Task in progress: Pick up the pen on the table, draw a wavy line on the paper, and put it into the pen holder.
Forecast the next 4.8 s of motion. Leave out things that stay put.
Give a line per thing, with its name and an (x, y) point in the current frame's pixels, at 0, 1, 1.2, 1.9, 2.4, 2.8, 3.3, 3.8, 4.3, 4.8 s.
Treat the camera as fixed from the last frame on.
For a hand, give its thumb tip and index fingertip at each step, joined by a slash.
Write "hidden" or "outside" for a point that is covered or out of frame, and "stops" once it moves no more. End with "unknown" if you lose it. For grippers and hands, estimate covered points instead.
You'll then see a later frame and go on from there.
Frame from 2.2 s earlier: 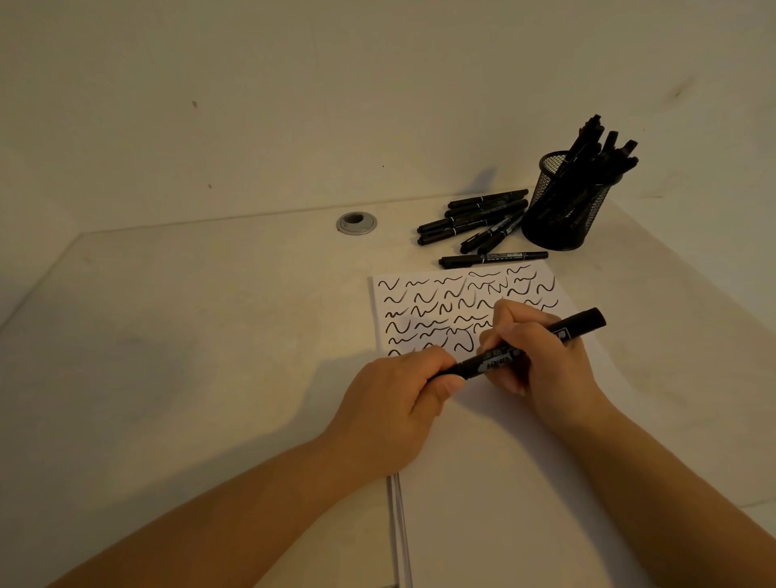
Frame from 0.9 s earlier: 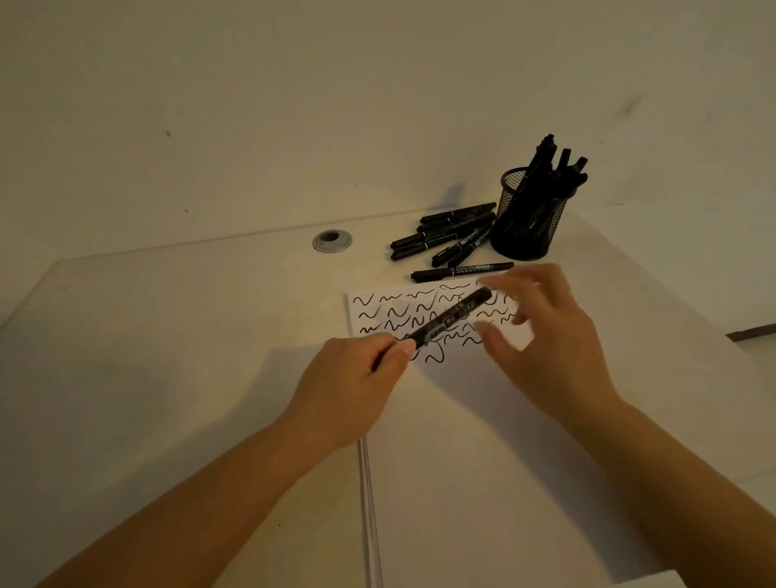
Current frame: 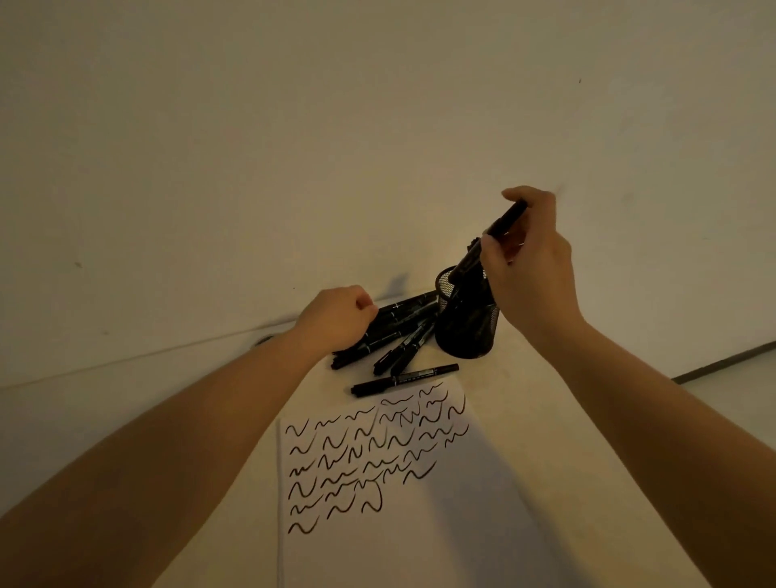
black marker pen: (405, 303) (401, 304) (387, 292) (447, 420) (568, 412) (525, 413) (523, 417) (491, 420) (490, 449) (447, 478)
left hand: (373, 302)/(371, 305) (378, 311)/(377, 310) (367, 302)/(357, 306) (400, 452)/(404, 470) (405, 516)/(407, 565) (432, 538)/(427, 511) (431, 536)/(429, 513) (406, 503)/(401, 488) (412, 502)/(409, 482) (414, 510)/(412, 505)
right hand: (485, 234)/(503, 191) (453, 260)/(446, 253) (449, 276)/(451, 253) (415, 418)/(398, 445) (539, 406)/(526, 426) (478, 416)/(482, 426) (480, 419)/(486, 431) (473, 401)/(452, 421) (467, 434)/(465, 458) (413, 468)/(412, 498)

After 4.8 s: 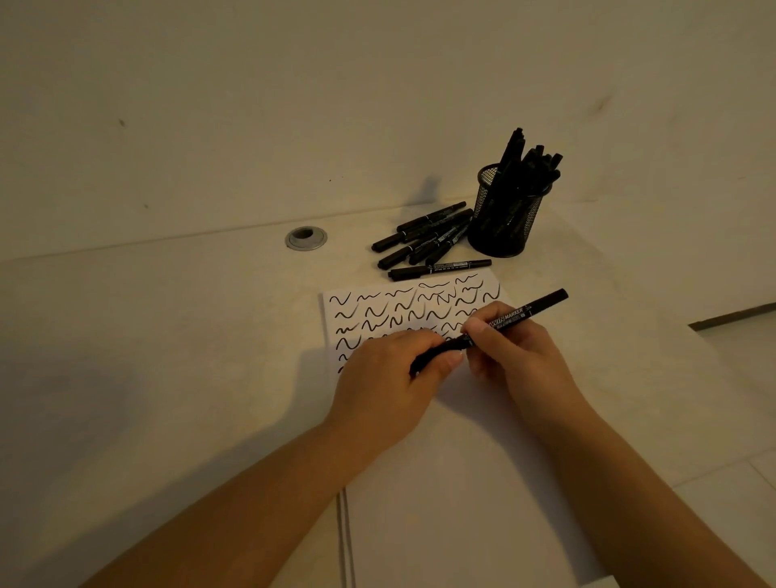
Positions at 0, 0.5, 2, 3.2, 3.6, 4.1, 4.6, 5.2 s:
black marker pen: (491, 329) (490, 326) (477, 222) (505, 166) hidden hidden hidden hidden
black marker pen: (439, 268) (439, 268) (439, 268) (446, 257) (441, 217) (500, 283) (477, 308) (531, 305)
left hand: (461, 349)/(455, 352) (445, 341)/(440, 356) (439, 197)/(436, 241) (424, 254)/(418, 248) (413, 230)/(421, 229) (452, 305)/(450, 301) (425, 336)/(419, 378) (360, 322)/(370, 335)
right hand: (461, 317)/(463, 335) (471, 317)/(474, 333) (496, 224)/(494, 206) (499, 171)/(503, 141) (501, 197)/(485, 193) (491, 264)/(466, 282) (448, 293)/(438, 335) (487, 306)/(484, 311)

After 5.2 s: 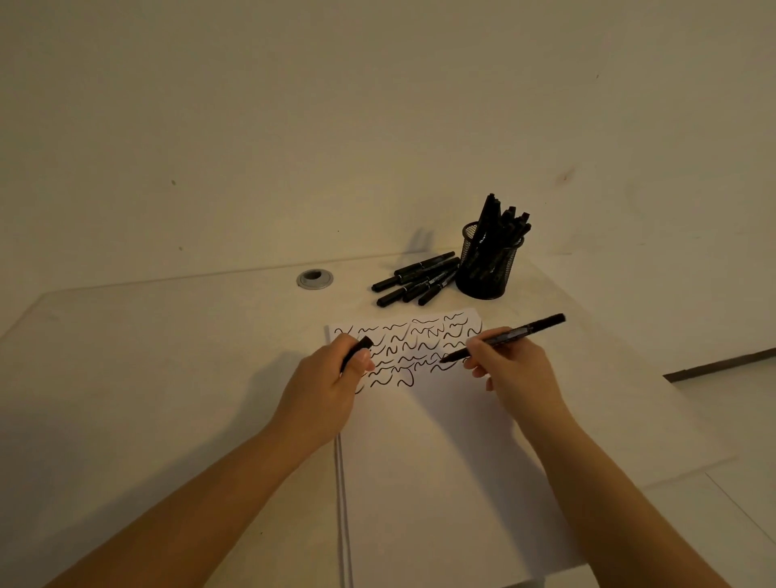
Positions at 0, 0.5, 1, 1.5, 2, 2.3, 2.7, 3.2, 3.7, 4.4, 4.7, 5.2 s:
black marker pen: (504, 337) (466, 348) (490, 333) (458, 355) (424, 369) (425, 370) (423, 373) (417, 362) (410, 344) (524, 162) (507, 184) (480, 228)
left hand: (364, 347)/(371, 360) (363, 360)/(365, 368) (370, 367)/(374, 368) (384, 383)/(391, 372) (388, 385)/(395, 375) (387, 380)/(390, 380) (387, 383)/(390, 396) (384, 376)/(388, 390) (403, 338)/(393, 361) (405, 284)/(397, 276) (401, 289)/(396, 282) (403, 289)/(392, 285)
right hand: (469, 338)/(466, 342) (437, 353)/(437, 361) (455, 327)/(452, 327) (445, 344)/(445, 353) (406, 365)/(412, 372) (405, 370)/(411, 375) (406, 378)/(411, 377) (399, 363)/(401, 370) (419, 364)/(412, 335) (516, 165)/(558, 95) (502, 183)/(517, 132) (470, 217)/(470, 211)

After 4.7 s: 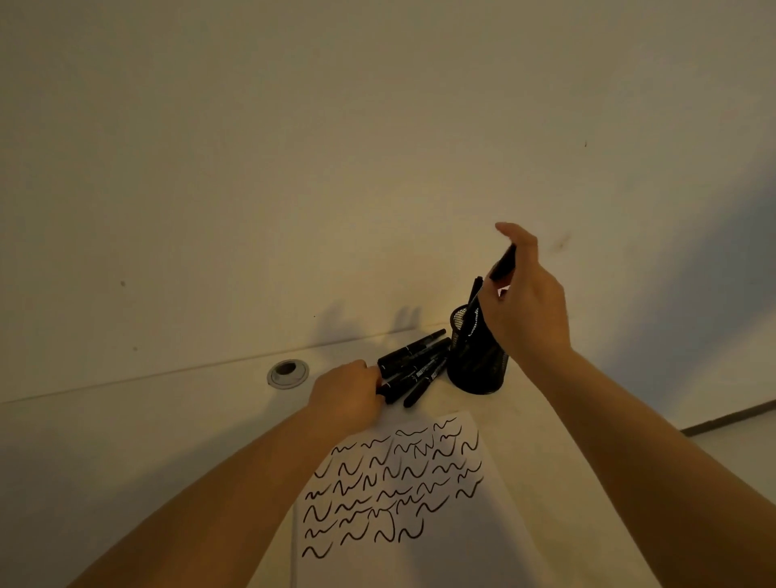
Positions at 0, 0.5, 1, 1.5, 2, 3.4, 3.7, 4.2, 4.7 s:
black marker pen: (492, 280) (468, 319) hidden hidden hidden hidden hidden hidden hidden
black marker pen: (406, 373) (406, 375) (374, 336) (420, 405) (523, 410) (513, 458) (475, 488) (437, 508) (431, 520)
left hand: (382, 387)/(377, 375) (385, 383)/(374, 377) (356, 362)/(352, 368) (360, 460)/(382, 480) (315, 555)/(325, 526) (363, 560)/(368, 542) (365, 564)/(370, 544) (374, 576)/(379, 557) (375, 582)/(378, 578)
right hand: (487, 276)/(500, 225) (456, 308)/(455, 298) (436, 329)/(420, 335) (372, 429)/(342, 463) (494, 415)/(467, 437) (479, 468)/(460, 474) (453, 495)/(445, 515) (422, 515)/(419, 540) (397, 549)/(390, 569)

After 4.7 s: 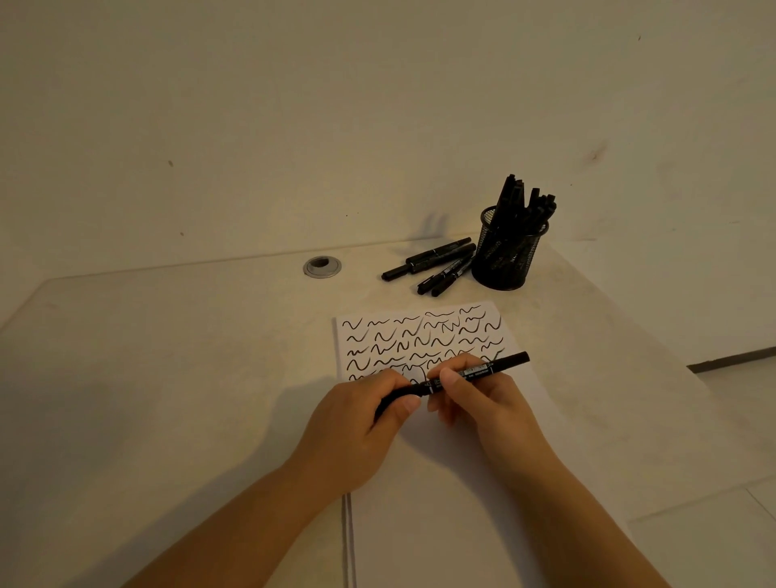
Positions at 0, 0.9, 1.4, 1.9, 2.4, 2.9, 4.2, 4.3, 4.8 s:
black marker pen: (456, 378) (455, 374) (464, 331) (581, 162) (558, 155) (514, 203) hidden hidden hidden
black marker pen: (445, 274) (445, 274) (445, 274) (445, 274) (445, 274) (449, 276) (462, 303) (455, 315) (534, 313)
left hand: (417, 395)/(417, 399) (417, 393)/(424, 401) (440, 330)/(440, 341) (460, 257)/(455, 245) (452, 277)/(437, 264) (445, 288)/(425, 280) (430, 338)/(440, 363) (426, 353)/(439, 369) (441, 398)/(429, 444)
right hand: (437, 371)/(430, 384) (432, 371)/(422, 379) (458, 352)/(460, 326) (574, 157)/(594, 125) (549, 154)/(588, 101) (516, 181)/(513, 173) (438, 307)/(415, 321) (437, 312)/(414, 329) (518, 303)/(499, 324)

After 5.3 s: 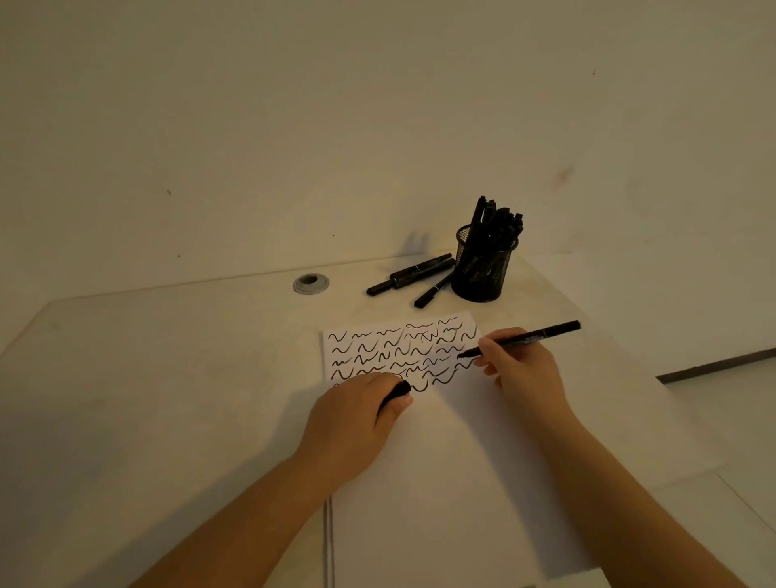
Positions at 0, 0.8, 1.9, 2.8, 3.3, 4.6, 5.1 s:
black marker pen: (520, 339) (550, 345) (476, 368) (442, 376) (441, 379) (541, 217) (528, 222)
left hand: (409, 389)/(404, 392) (407, 394)/(404, 384) (402, 393)/(398, 391) (406, 395)/(403, 406) (403, 398)/(407, 417) (428, 289)/(422, 286) (438, 288)/(425, 278)
right hand: (484, 339)/(481, 342) (511, 339)/(512, 340) (461, 353)/(454, 373) (424, 373)/(417, 389) (413, 371)/(412, 388) (542, 204)/(563, 171) (533, 209)/(544, 185)

